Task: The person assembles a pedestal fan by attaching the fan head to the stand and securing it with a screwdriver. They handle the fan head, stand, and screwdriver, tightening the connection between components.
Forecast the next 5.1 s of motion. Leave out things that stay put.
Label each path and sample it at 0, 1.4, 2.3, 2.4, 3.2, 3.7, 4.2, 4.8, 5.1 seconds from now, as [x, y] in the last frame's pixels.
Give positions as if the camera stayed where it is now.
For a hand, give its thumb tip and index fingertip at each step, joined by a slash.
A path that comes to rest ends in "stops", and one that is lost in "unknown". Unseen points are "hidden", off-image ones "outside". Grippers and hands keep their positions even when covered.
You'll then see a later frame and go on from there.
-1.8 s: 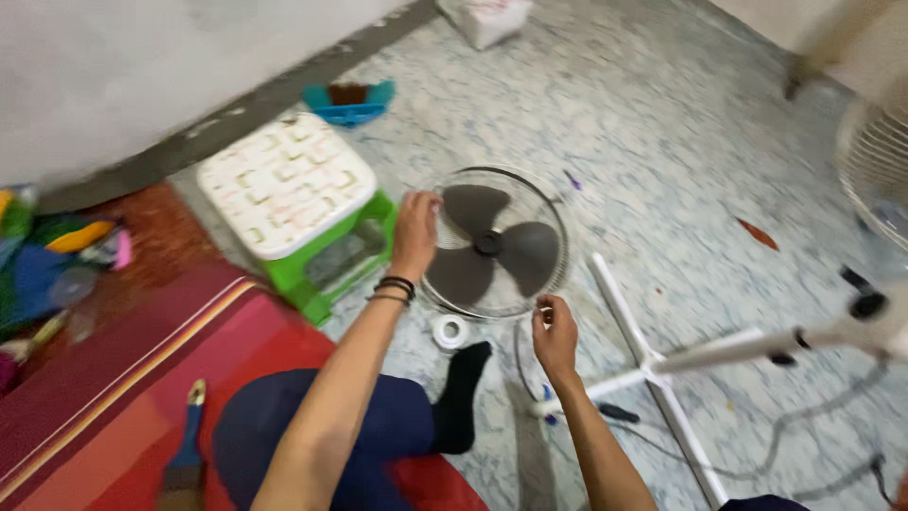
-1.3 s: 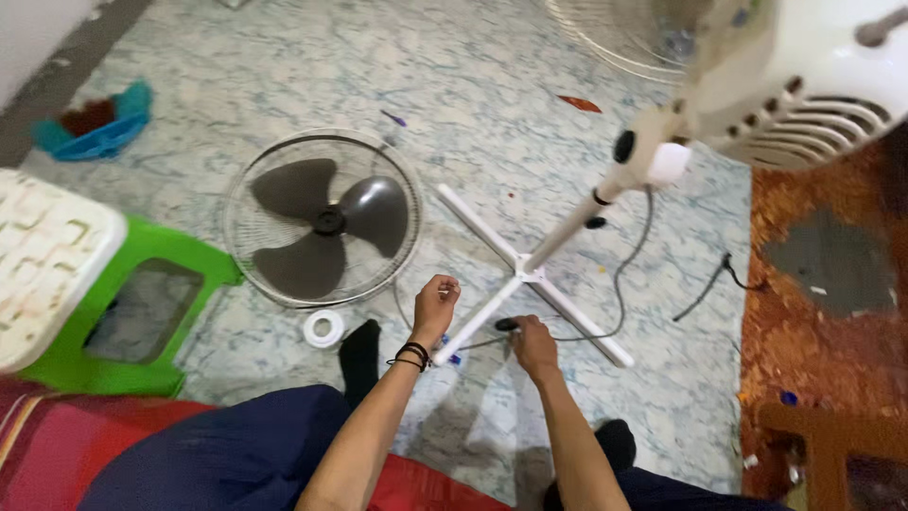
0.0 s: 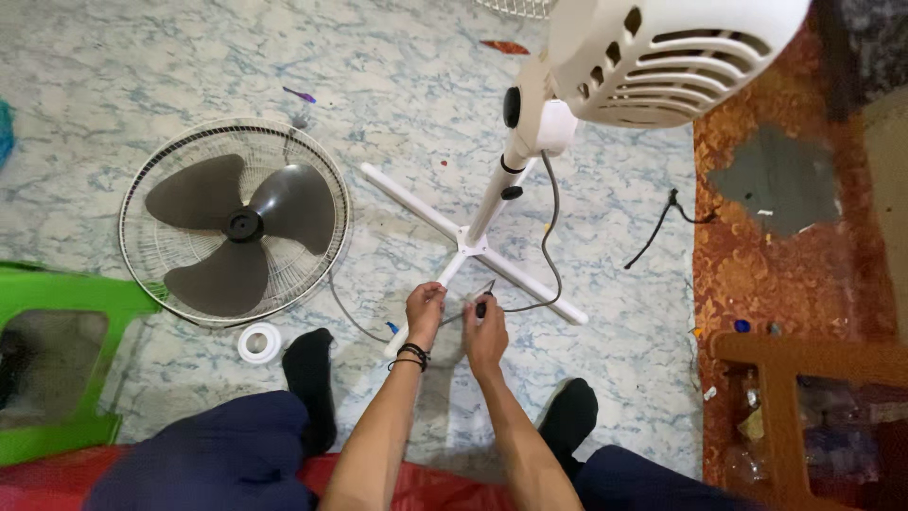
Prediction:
black-handled screwdriver: [482, 302] [529, 294] [526, 327] [528, 328] [534, 323] [512, 331] [528, 287] [534, 257] [535, 253]
small metal screw: hidden [437, 233] [426, 234] [428, 234] [431, 239] [501, 228] hidden hidden hidden
left hand: [442, 289]/[441, 286] [423, 239]/[428, 222] [424, 240]/[425, 224] [424, 241]/[427, 225] [432, 249]/[436, 236] [494, 240]/[511, 229] [515, 199]/[531, 200] [512, 175]/[527, 174] [515, 173]/[529, 175]
right hand: [468, 303]/[478, 300] [587, 304]/[561, 284] [565, 355]/[558, 313] [566, 356]/[557, 314] [546, 337]/[543, 299] [502, 355]/[502, 334] [517, 296]/[501, 294] [531, 260]/[509, 262] [534, 260]/[511, 258]

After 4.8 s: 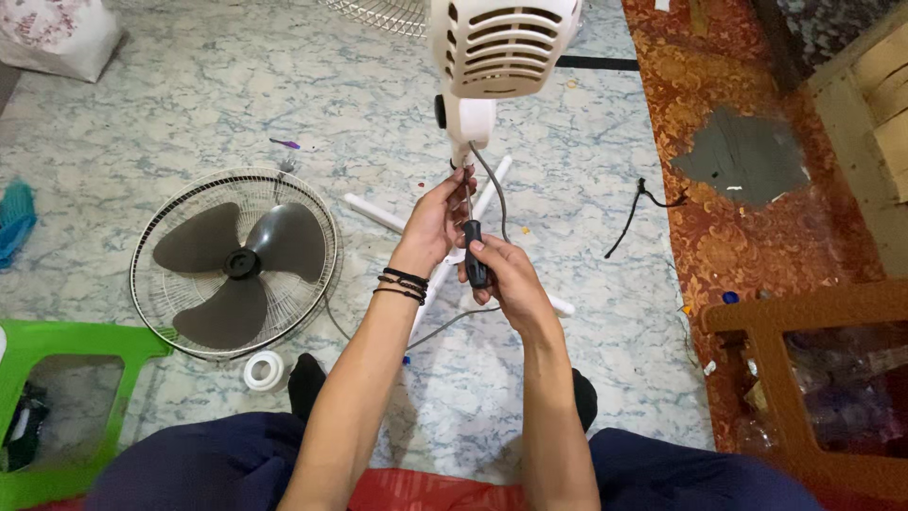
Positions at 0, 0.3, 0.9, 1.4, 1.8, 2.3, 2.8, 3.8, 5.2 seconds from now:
right hand: [477, 240]/[460, 246] [479, 239]/[461, 242] [476, 240]/[459, 243] [485, 231]/[456, 230] [479, 237]/[466, 239] [488, 233]/[465, 233] [485, 241]/[462, 238] [486, 244]/[470, 240] [496, 239]/[471, 235]

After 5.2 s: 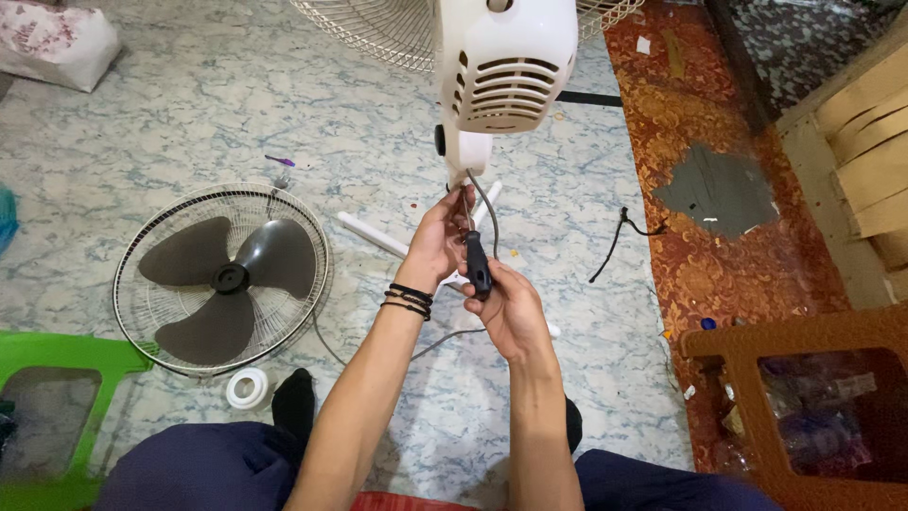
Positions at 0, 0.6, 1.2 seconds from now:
left hand: [457, 191]/[466, 188] [461, 194]/[469, 195] [435, 178]/[445, 184]

